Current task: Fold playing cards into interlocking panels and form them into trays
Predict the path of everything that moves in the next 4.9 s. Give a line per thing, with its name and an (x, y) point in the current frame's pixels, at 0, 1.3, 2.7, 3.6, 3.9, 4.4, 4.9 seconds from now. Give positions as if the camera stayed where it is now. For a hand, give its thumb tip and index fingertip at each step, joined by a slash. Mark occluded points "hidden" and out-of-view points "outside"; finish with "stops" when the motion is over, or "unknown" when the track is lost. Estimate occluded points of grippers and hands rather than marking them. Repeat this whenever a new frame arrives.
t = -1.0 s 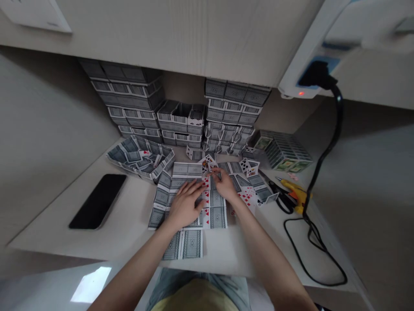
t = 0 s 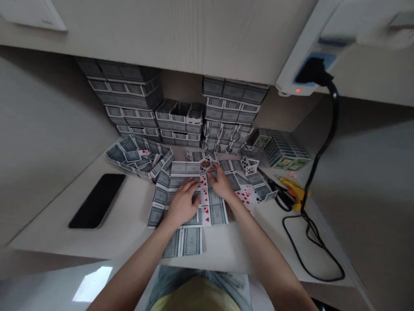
left hand: (198, 196)/(202, 183) (192, 193)/(197, 181) (194, 195)/(200, 182) (193, 192)/(195, 180) (197, 211)/(197, 187) (189, 201)/(196, 189) (220, 185)/(223, 165)
right hand: (210, 175)/(212, 162) (207, 192)/(213, 174) (202, 196)/(200, 181) (195, 194)/(194, 177) (214, 181)/(222, 166) (227, 188)/(234, 174) (243, 179)/(238, 170)

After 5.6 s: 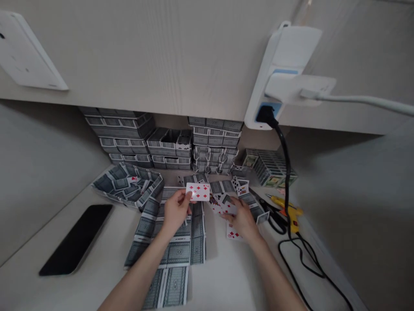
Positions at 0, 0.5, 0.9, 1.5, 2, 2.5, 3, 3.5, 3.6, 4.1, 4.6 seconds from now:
seven of diamonds card: (198, 192) (205, 199) (206, 201) (205, 199) (203, 195) (212, 205) (211, 209) (211, 210) stops
red diamonds card: (229, 208) (229, 210) (232, 206) (236, 200) (217, 199) (220, 205) (218, 204) (219, 206) stops
left hand: (193, 194)/(192, 194) (199, 201)/(199, 201) (201, 202)/(200, 201) (199, 202)/(195, 204) (203, 202)/(200, 204) (204, 204)/(204, 208) (205, 207)/(204, 209) (205, 208)/(205, 210) (205, 208)/(205, 210) (205, 209)/(205, 211) (202, 204)/(203, 213)

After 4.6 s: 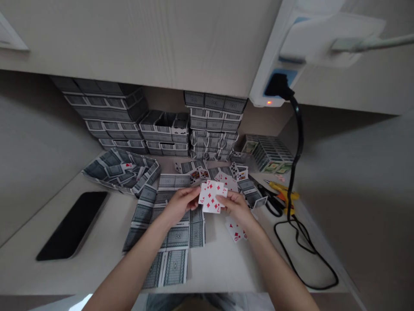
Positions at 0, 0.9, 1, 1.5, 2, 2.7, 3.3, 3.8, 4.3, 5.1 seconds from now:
left hand: (201, 190)/(201, 199) (206, 194)/(203, 202) (206, 194)/(202, 203) (201, 190)/(201, 201) (207, 198)/(208, 200) (206, 196)/(200, 208) (204, 196)/(201, 204) (203, 194)/(196, 209) (204, 195)/(205, 200) (203, 196)/(201, 198)
right hand: (219, 198)/(215, 195) (215, 201)/(217, 210) (215, 202)/(217, 210) (216, 199)/(212, 200) (217, 199)/(216, 202) (215, 198)/(212, 206) (211, 201)/(211, 211) (209, 204)/(212, 214) (216, 200)/(220, 212) (216, 199)/(212, 196)

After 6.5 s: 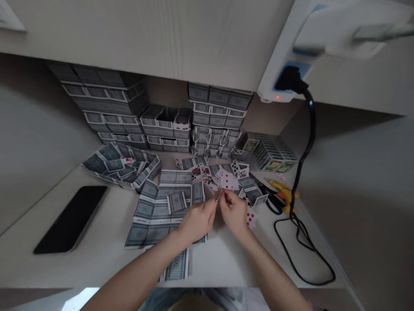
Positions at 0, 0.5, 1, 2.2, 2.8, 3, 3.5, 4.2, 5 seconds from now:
seven of diamonds card: (216, 197) (212, 193) (208, 189) (212, 201) (210, 203) (210, 203) (209, 208) (208, 215) (209, 208)
red diamonds card: (219, 195) (216, 189) (213, 187) (215, 196) (213, 200) (213, 201) (213, 207) (214, 212) (212, 209)
left hand: (213, 208)/(219, 201) (208, 199)/(208, 201) (205, 195)/(204, 193) (206, 193)/(207, 200) (204, 192)/(209, 190) (204, 193)/(210, 190) (201, 196)/(208, 200) (203, 201)/(209, 205) (210, 197)/(204, 206)
right hand: (221, 194)/(217, 193) (217, 195)/(212, 197) (217, 195)/(211, 194) (221, 197)/(217, 192) (219, 195)/(218, 192) (219, 195)/(219, 194) (219, 198)/(217, 199) (217, 197)/(224, 210) (216, 200)/(211, 207)

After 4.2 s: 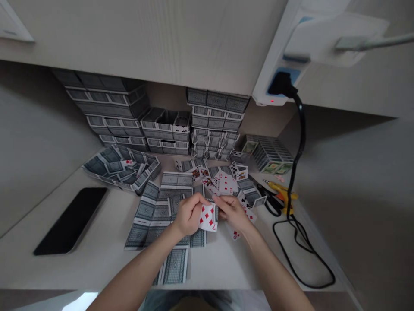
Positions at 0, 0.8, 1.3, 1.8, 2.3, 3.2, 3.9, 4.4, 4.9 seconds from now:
seven of diamonds card: (207, 216) (207, 209) (206, 210) (206, 213) (205, 214) (203, 192) (202, 193) (206, 198) (205, 202)
red diamonds card: (212, 213) (211, 210) (209, 211) (209, 214) (208, 215) (207, 196) (204, 201) (206, 205) (206, 208)
left hand: (201, 203)/(208, 206) (209, 198)/(203, 207) (209, 197)/(205, 204) (207, 195)/(204, 207) (207, 191)/(199, 207) (200, 189)/(198, 194) (197, 193)/(199, 193) (200, 194)/(202, 192) (200, 195)/(203, 195)
right hand: (215, 199)/(223, 212) (215, 201)/(210, 208) (213, 201)/(208, 205) (210, 200)/(212, 209) (211, 200)/(213, 211) (211, 199)/(212, 197) (210, 199)/(210, 189) (214, 196)/(213, 195) (212, 198)/(212, 196)

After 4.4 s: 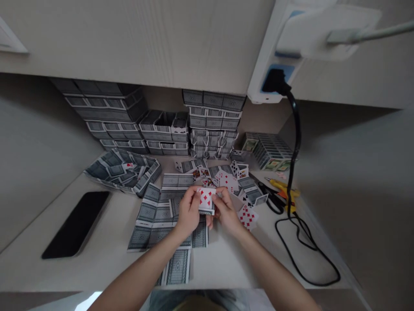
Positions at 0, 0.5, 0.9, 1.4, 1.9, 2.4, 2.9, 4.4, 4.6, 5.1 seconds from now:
seven of diamonds card: (206, 199) (205, 203) (205, 206) (209, 206) (209, 206) (207, 211) (207, 200) (204, 191) (199, 190) (211, 191)
red diamonds card: (206, 206) (206, 209) (206, 211) (211, 210) (211, 211) (208, 216) (209, 198) (216, 198) (219, 198) (230, 188)
left hand: (200, 194)/(202, 192) (199, 196)/(203, 196) (198, 198)/(204, 202) (207, 200)/(205, 201) (208, 198)/(203, 206) (209, 195)/(207, 206) (205, 193)/(203, 199) (196, 191)/(198, 187) (194, 189)/(193, 186) (206, 198)/(204, 194)
right hand: (213, 197)/(213, 195) (212, 198)/(212, 196) (218, 196)/(209, 197) (213, 198)/(211, 207) (212, 199)/(207, 206) (213, 203)/(210, 210) (210, 200)/(207, 196) (217, 196)/(215, 194) (223, 193)/(218, 195) (233, 188)/(231, 180)

